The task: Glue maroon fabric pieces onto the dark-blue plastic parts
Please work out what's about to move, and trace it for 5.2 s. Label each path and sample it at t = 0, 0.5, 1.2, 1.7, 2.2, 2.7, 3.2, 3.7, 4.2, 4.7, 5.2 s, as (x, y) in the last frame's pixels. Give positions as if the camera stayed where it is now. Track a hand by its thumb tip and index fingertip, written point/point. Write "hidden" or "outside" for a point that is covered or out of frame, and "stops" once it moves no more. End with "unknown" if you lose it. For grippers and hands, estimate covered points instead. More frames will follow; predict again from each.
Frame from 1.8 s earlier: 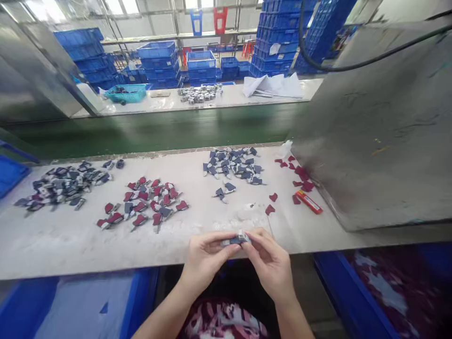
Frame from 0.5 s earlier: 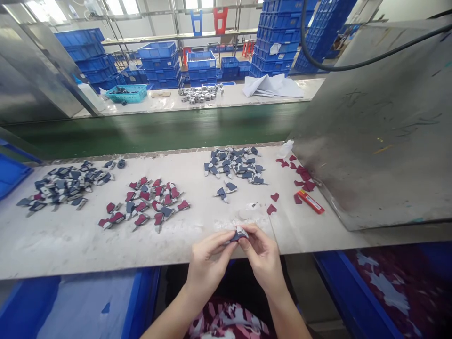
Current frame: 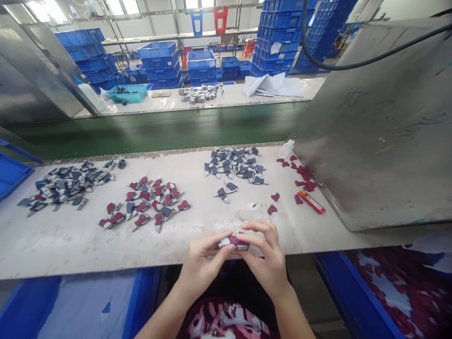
dark-blue plastic part with maroon fabric: (234, 242) (232, 243) (163, 212) hidden hidden hidden hidden hidden hidden hidden hidden
dark-blue plastic part: (221, 193) (221, 193) (221, 193) (223, 194) (227, 211) (230, 218) stops
translucent glue bottle: (251, 210) (251, 210) (251, 210) (267, 214) (272, 237) (260, 228) (261, 227) (265, 229) (257, 231) (252, 229) (265, 231)
left hand: (233, 246)/(236, 233) (234, 244)/(236, 237) (175, 204)/(175, 198) (237, 200)/(219, 187) (222, 216)/(224, 212) (225, 221)/(227, 218) stops
right hand: (239, 241)/(236, 238) (238, 239)/(234, 240) (240, 228)/(244, 228) (246, 224)/(256, 212) (255, 231)/(261, 223) (248, 224)/(248, 220) (249, 223)/(249, 220) (254, 225)/(253, 224) (244, 227)/(244, 223) (242, 227)/(241, 224) (252, 226)/(252, 225)

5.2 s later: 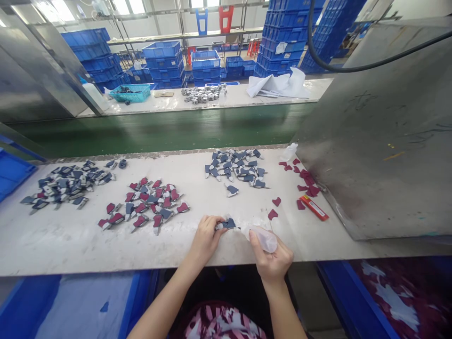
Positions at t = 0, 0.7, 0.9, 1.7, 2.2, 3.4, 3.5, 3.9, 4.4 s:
dark-blue plastic part: (228, 224) (228, 223) (228, 222) (233, 232) (237, 235) (238, 242) stops
translucent glue bottle: (263, 239) (247, 210) stops
maroon fabric piece: (273, 214) (273, 214) (270, 217) (253, 235) (241, 236) (240, 246) stops
left hand: (223, 226)/(226, 223) (221, 226)/(224, 223) (221, 225)/(223, 222) (230, 235)/(230, 226) (235, 242)/(234, 229) (244, 247)/(240, 236) (244, 248)/(240, 236) (242, 248)/(239, 235) (242, 252)/(239, 240)
right hand: (251, 232)/(251, 231) (241, 215)/(248, 201) (261, 217)/(261, 207) (260, 236)/(252, 228) (245, 238)/(241, 237) (245, 245)/(238, 236) (245, 244)/(240, 237) (244, 242)/(236, 235) (246, 241)/(235, 236)

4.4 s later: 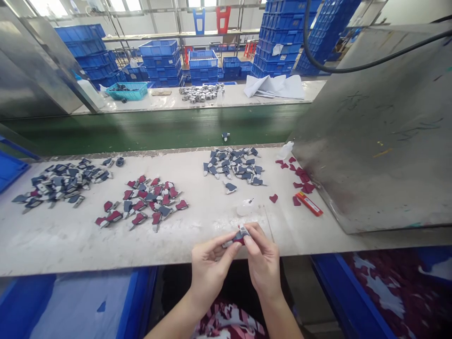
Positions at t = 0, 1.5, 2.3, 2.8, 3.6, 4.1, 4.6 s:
dark-blue plastic part: (239, 235) (233, 238) (236, 242) (262, 243) (273, 240) (305, 236) (309, 244)
maroon fabric piece: (240, 241) (233, 236) (237, 238) (270, 243) (281, 236) hidden hidden
dark-blue plastic part: (226, 137) (226, 137) (226, 137) (178, 136) (190, 150) (197, 159) (197, 159)
dark-blue plastic part: hidden (286, 125) (286, 125) (286, 125) (286, 125) (255, 127) (244, 137)
left hand: (241, 245)/(238, 234) (230, 237)/(231, 230) (192, 159)/(192, 165) (182, 139)/(178, 134) (231, 145)/(230, 142) (245, 139)/(245, 132) (244, 143)/(243, 138)
right hand: (245, 235)/(234, 231) (231, 238)/(232, 231) (232, 237)/(241, 243) (258, 238)/(270, 254) (275, 242)/(275, 247) (302, 240)/(310, 238) (308, 248)/(314, 265)

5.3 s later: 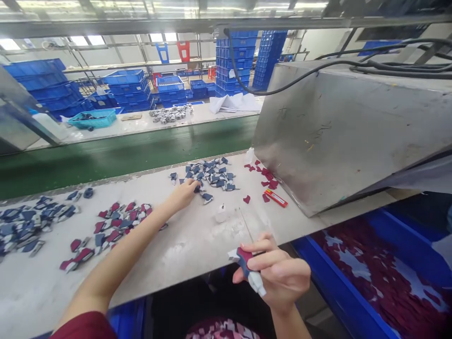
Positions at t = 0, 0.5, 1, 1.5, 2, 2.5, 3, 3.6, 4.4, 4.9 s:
dark-blue plastic part: (246, 265) (214, 255) (208, 251) (174, 235) hidden hidden hidden hidden hidden hidden
translucent glue bottle: (220, 214) (220, 214) (220, 214) (220, 214) (220, 214) (252, 229) (239, 234) (239, 234) (235, 240) (233, 236)
maroon fabric piece: (245, 255) (216, 248) (208, 249) (175, 234) hidden hidden hidden hidden hidden hidden
dark-blue plastic part: (197, 186) (191, 194) (191, 194) (191, 194) (191, 194) (199, 205) (210, 232) stops
left hand: (193, 193)/(201, 187) (209, 265)/(213, 249) (212, 253)/(207, 228) (181, 236)/(172, 223) (165, 206)/(158, 194) (193, 207)/(197, 203) (207, 237)/(210, 232) stops
right hand: (249, 266)/(269, 277) (217, 252)/(235, 272) (215, 247)/(223, 241) (213, 235)/(215, 219) (208, 228)/(212, 208) (245, 226)/(244, 218) (229, 230)/(230, 229) (230, 229)/(231, 228) (227, 234)/(228, 235) (225, 232)/(226, 231)

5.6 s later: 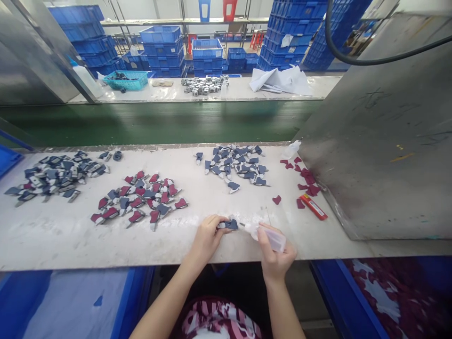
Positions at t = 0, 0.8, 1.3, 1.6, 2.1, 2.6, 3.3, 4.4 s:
translucent glue bottle: (269, 237) (247, 199) stops
maroon fabric piece: (277, 200) (277, 198) (281, 206) (244, 231) (240, 232) (244, 240) (248, 251) (242, 238)
dark-blue plastic part: (230, 224) (232, 223) (231, 221) (238, 226) (240, 229) (244, 236) (247, 246) (241, 243)
left hand: (226, 227)/(230, 223) (228, 225)/(230, 223) (229, 225)/(227, 215) (238, 233)/(235, 218) (243, 239)/(237, 222) (245, 240)/(238, 222) (250, 253)/(241, 231) (238, 248)/(241, 232)
right hand: (258, 229)/(260, 227) (263, 199)/(271, 192) (288, 205)/(279, 205) (251, 232)/(250, 232) (247, 233)/(245, 233) (249, 239)/(248, 227) (254, 246)/(249, 236) (243, 244)/(243, 241)

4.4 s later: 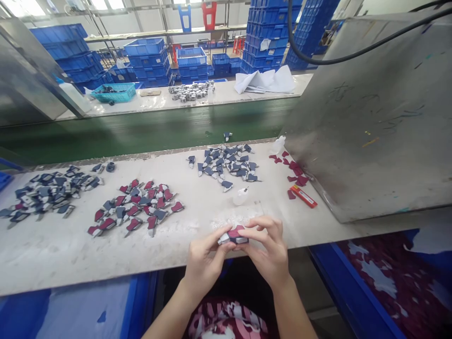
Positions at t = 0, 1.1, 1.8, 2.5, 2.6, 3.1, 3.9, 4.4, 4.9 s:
translucent glue bottle: (241, 196) (241, 196) (241, 196) (241, 196) (241, 196) (275, 221) (258, 231) (261, 231) (263, 234)
maroon fabric piece: (236, 233) (226, 233) hidden hidden hidden hidden hidden hidden hidden
maroon fabric piece: (291, 195) (291, 195) (292, 192) (270, 199) stops
dark-blue plastic part: (234, 236) (226, 230) hidden hidden hidden hidden hidden hidden hidden
dark-blue plastic part: (227, 137) (227, 137) (227, 137) (191, 130) (197, 138) (228, 218) (226, 223) stops
left hand: (233, 242)/(234, 227) (220, 238)/(228, 228) (144, 183)/(142, 176) (189, 136)/(185, 133) (190, 140)/(188, 141) (232, 226)/(229, 214) (234, 227)/(226, 221) stops
right hand: (237, 237)/(237, 235) (232, 228)/(226, 225) (289, 191)/(288, 191) (242, 219)/(240, 207) (233, 222)/(231, 202) (264, 216)/(268, 209) (247, 224)/(248, 222) (252, 223)/(251, 222) (255, 227)/(254, 226)

